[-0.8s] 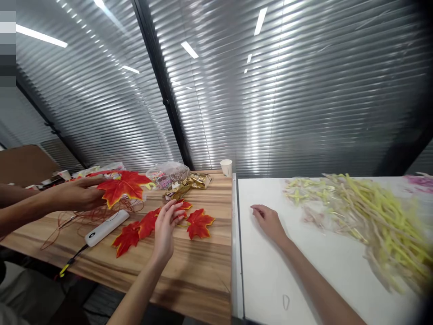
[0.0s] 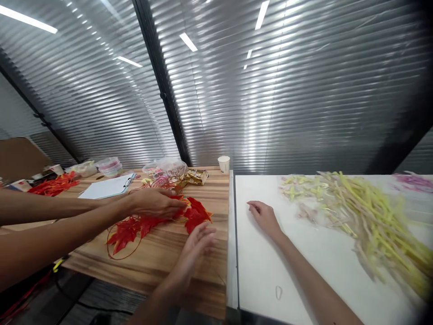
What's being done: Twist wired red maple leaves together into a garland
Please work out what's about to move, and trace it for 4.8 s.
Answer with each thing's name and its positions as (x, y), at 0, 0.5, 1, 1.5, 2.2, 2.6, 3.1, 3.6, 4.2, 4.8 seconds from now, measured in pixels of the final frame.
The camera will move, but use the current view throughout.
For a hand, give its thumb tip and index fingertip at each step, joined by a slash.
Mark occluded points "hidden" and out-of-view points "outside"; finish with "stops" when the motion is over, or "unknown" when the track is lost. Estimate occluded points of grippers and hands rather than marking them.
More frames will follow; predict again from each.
red maple leaf sprig: (196, 213) (196, 213) (212, 217) (215, 226) (219, 218) (214, 217) (219, 217) (223, 230) (225, 231) (228, 231)
tangled red wire: (129, 230) (129, 230) (129, 230) (129, 230) (129, 230) (129, 230) (130, 217) (135, 216) (137, 213) (137, 213)
left hand: (211, 233)/(210, 224) (197, 232)/(199, 227) (206, 230)/(202, 231) (211, 221)/(216, 207) (218, 206)/(219, 204) (210, 202)/(214, 201) (212, 201)/(217, 199) (225, 211)/(225, 214) (228, 215)/(231, 216) (228, 214)/(232, 216)
right hand: (252, 206)/(247, 205) (252, 206)/(247, 205) (252, 206)/(247, 204) (252, 206)/(247, 204) (237, 219)/(237, 217) (234, 222)/(231, 217) (242, 208)/(243, 201) (232, 216)/(232, 219) stops

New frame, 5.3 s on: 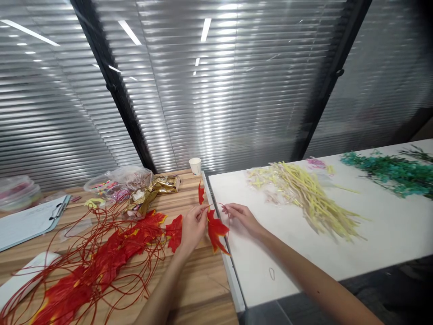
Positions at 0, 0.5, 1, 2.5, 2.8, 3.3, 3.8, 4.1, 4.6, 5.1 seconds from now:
red maple leaf sprig: (214, 226) (225, 235) (229, 221) (229, 210) (242, 212) stops
red maple leaf sprig: (175, 233) (175, 233) (175, 233) (175, 233) (175, 233) (175, 233) (198, 223) (207, 219) (201, 212) (201, 214)
left hand: (206, 210)/(209, 208) (219, 220)/(224, 218) (218, 219)/(218, 215) (196, 218)/(202, 219) (194, 217)/(200, 216) (200, 219)/(201, 219) (190, 230)/(200, 221) (206, 218)/(210, 212) (200, 207)/(197, 207) (200, 206)/(199, 208)
right hand: (229, 208)/(223, 209) (226, 215)/(223, 222) (233, 206)/(228, 208) (232, 213)/(226, 210) (208, 218)/(200, 215) (210, 213)/(206, 214) (211, 211)/(206, 211) (215, 212)/(209, 214) (215, 216)/(211, 220) (207, 230)/(203, 220)

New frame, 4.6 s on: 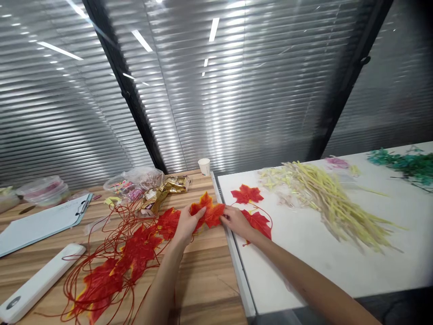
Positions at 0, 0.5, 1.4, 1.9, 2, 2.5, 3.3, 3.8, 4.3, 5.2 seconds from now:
red maple leaf sprig: (208, 212) (207, 215) (218, 205) (224, 208) (224, 210) (223, 210) (227, 212) (231, 216) (214, 215) (171, 187)
left hand: (209, 207)/(206, 207) (208, 206)/(208, 208) (202, 226)/(207, 218) (206, 222)/(206, 207) (211, 222)/(210, 203) (227, 227)/(224, 207) (222, 219)/(220, 207) (228, 225)/(229, 217) (209, 205)/(212, 205) (178, 197)/(177, 190)
right hand: (224, 216)/(221, 220) (216, 230)/(212, 220) unknown

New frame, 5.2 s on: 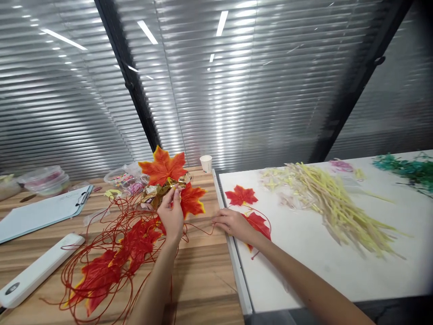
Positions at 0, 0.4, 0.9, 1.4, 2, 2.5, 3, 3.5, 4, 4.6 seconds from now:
red maple leaf sprig: (173, 181) (202, 193) (215, 211) (217, 212) (218, 213) (218, 213) (218, 213) (218, 213) (219, 215) (222, 217)
left hand: (179, 192)/(178, 185) (198, 201)/(201, 196) (210, 210)/(217, 207) (212, 212)/(219, 212) (212, 212)/(218, 215) (211, 212)/(218, 213) (211, 212)/(219, 211) (212, 213)/(219, 212) (212, 214)/(218, 215) (213, 216)/(219, 209)
right hand: (217, 223)/(212, 225) (217, 221)/(212, 223) (220, 215)/(216, 217) (220, 216)/(216, 218) (221, 215)/(220, 219) stops

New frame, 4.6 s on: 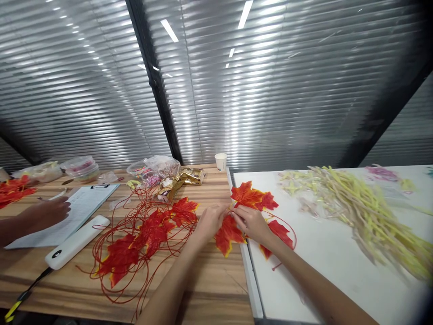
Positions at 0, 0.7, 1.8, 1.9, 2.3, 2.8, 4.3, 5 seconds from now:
right hand: (234, 214)/(233, 218) (236, 213)/(237, 220) (235, 213)/(232, 215) (235, 212)/(232, 215) (235, 212)/(229, 210) (236, 213)/(231, 214) (237, 213)/(231, 214) (236, 212)/(231, 211)

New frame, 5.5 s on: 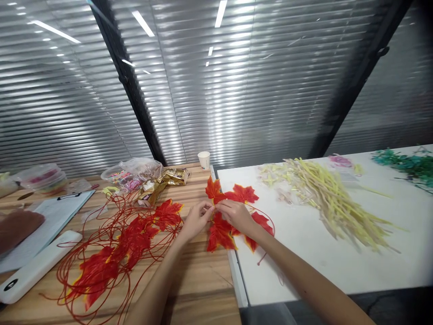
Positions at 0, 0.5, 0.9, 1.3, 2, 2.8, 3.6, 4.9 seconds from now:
left hand: (215, 208)/(216, 211) (211, 208)/(215, 209) (208, 206)/(212, 209) (211, 205)/(212, 213) (213, 206)/(211, 216) (213, 207)/(212, 217) (215, 216)/(205, 215) (212, 216)/(218, 209)

